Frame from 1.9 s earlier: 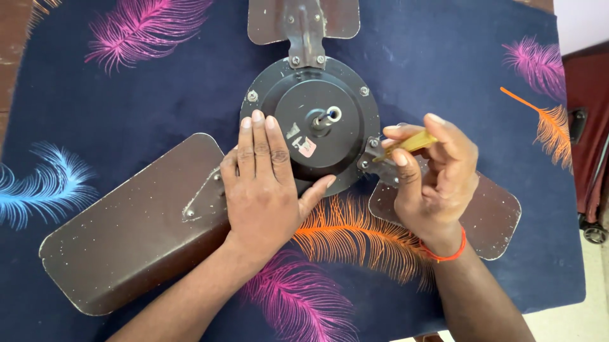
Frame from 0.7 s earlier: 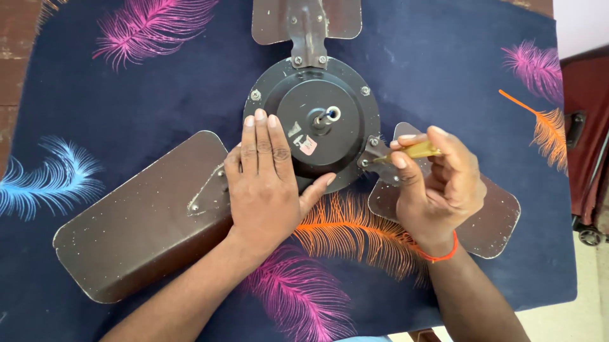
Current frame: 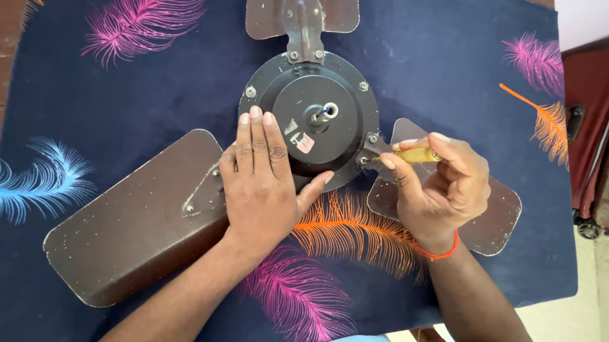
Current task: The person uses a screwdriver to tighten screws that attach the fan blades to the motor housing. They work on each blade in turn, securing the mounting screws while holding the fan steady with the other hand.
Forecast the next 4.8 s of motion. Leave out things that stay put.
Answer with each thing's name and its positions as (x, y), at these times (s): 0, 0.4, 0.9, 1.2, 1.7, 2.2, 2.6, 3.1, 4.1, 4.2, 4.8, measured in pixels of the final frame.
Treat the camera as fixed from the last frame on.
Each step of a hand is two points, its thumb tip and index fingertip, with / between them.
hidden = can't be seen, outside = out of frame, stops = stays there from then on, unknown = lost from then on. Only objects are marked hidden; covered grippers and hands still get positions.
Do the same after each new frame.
yellow-handled screwdriver: (407, 156) (438, 143) (427, 136) (426, 136) (425, 134) (426, 137) (430, 145) (421, 142) (424, 132) (421, 137) (431, 146)
right hand: (387, 158)/(435, 139) (434, 141)/(481, 136) (421, 136)/(461, 119) (424, 134)/(462, 118) (422, 143)/(464, 123) (425, 139)/(460, 129) (418, 139)/(470, 139) (416, 139)/(456, 126) (420, 134)/(462, 110) (419, 131)/(453, 113) (429, 149)/(482, 125)

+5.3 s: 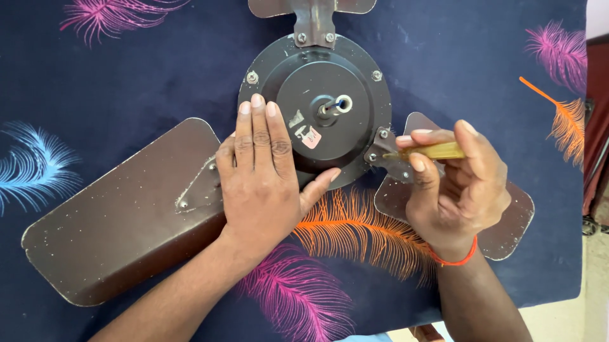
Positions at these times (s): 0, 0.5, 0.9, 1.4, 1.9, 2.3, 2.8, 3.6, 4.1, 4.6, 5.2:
yellow-handled screwdriver: (428, 152) (420, 153) (426, 155) (462, 147) (446, 138) (441, 131) (438, 134) (432, 152) (429, 152) stops
right hand: (415, 153)/(466, 124) (411, 150)/(447, 131) (402, 151)/(457, 124) (442, 134)/(511, 117) (426, 131)/(489, 110) (437, 132)/(492, 101) (433, 124)/(477, 106) (426, 151)/(477, 128) (423, 153)/(471, 128) (421, 153)/(466, 131) (415, 149)/(468, 138)

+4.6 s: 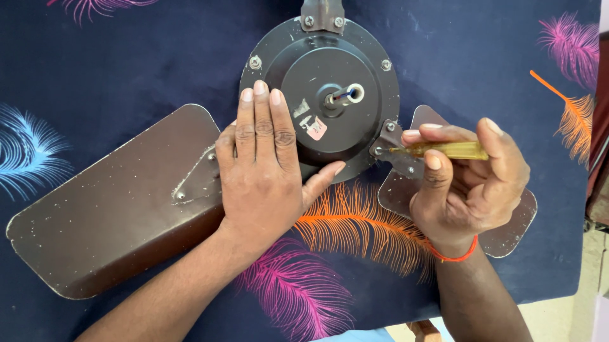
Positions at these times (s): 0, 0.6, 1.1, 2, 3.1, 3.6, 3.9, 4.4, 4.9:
yellow-handled screwdriver: (441, 150) (437, 151) (443, 153) outside outside outside outside outside outside
right hand: (432, 149)/(482, 127) (426, 145)/(484, 136) (433, 148)/(485, 133) outside outside outside outside outside outside

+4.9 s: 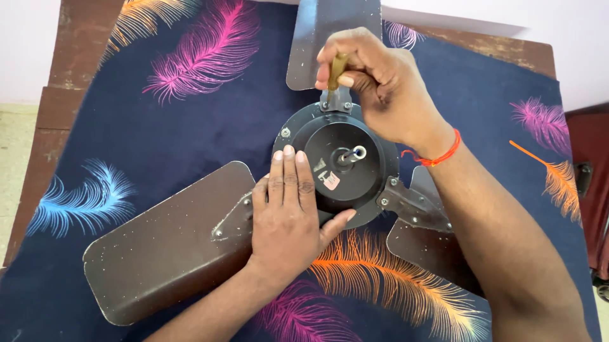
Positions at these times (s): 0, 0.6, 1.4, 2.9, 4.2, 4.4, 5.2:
yellow-handled screwdriver: (335, 76) (352, 65) (345, 69) hidden (333, 86) (336, 90) hidden
right hand: (342, 69)/(328, 60) (351, 65)/(356, 29) (349, 73)/(342, 35) (320, 101)/(348, 78) (362, 96)/(366, 86) (364, 95)/(375, 85) (351, 81)/(367, 75)

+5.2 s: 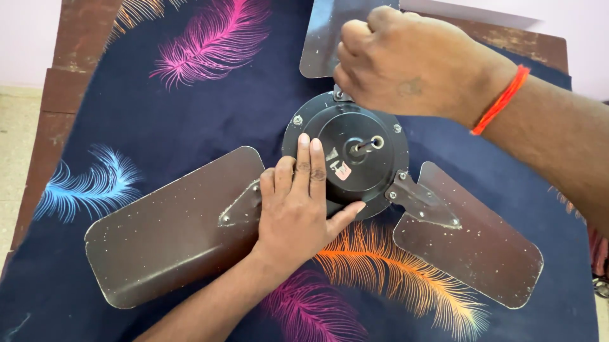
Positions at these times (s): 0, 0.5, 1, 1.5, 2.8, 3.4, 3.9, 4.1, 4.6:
yellow-handled screwdriver: hidden hidden (377, 125) (328, 168) (301, 167) (297, 168) (296, 170) (296, 169) hidden
left hand: (360, 206)/(313, 141) (362, 207)/(315, 145) (283, 143)/(256, 107) (270, 139)/(253, 148) (286, 176)/(258, 144) (286, 174)/(258, 152) stops
right hand: (368, 74)/(384, 68) (371, 81)/(382, 73) (403, 133)/(389, 120) (350, 179)/(321, 167) (331, 155)/(329, 151) (323, 155)/(327, 155) (321, 160)/(324, 157) stops

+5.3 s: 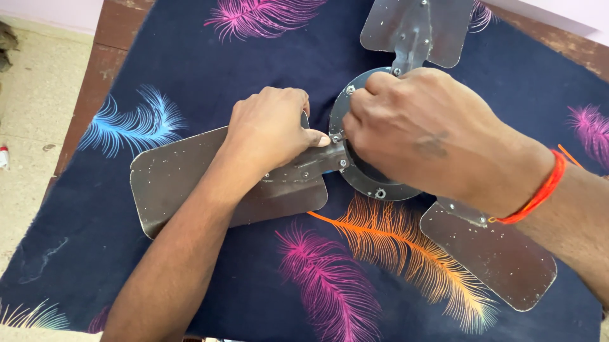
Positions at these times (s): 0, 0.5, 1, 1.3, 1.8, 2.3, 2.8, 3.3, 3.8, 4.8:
yellow-handled screwdriver: hidden hidden (360, 126) (355, 130) (353, 131) (352, 131) (354, 133) (352, 132) (354, 132) (348, 133)
right hand: (373, 132)/(380, 125) (384, 149)/(383, 132) (395, 138)/(376, 117) (385, 135)/(372, 125) (385, 136)/(371, 126) (386, 134)/(367, 124) (385, 137)/(366, 124) (381, 139)/(368, 127) (385, 139)/(368, 124) (379, 131)/(376, 124)

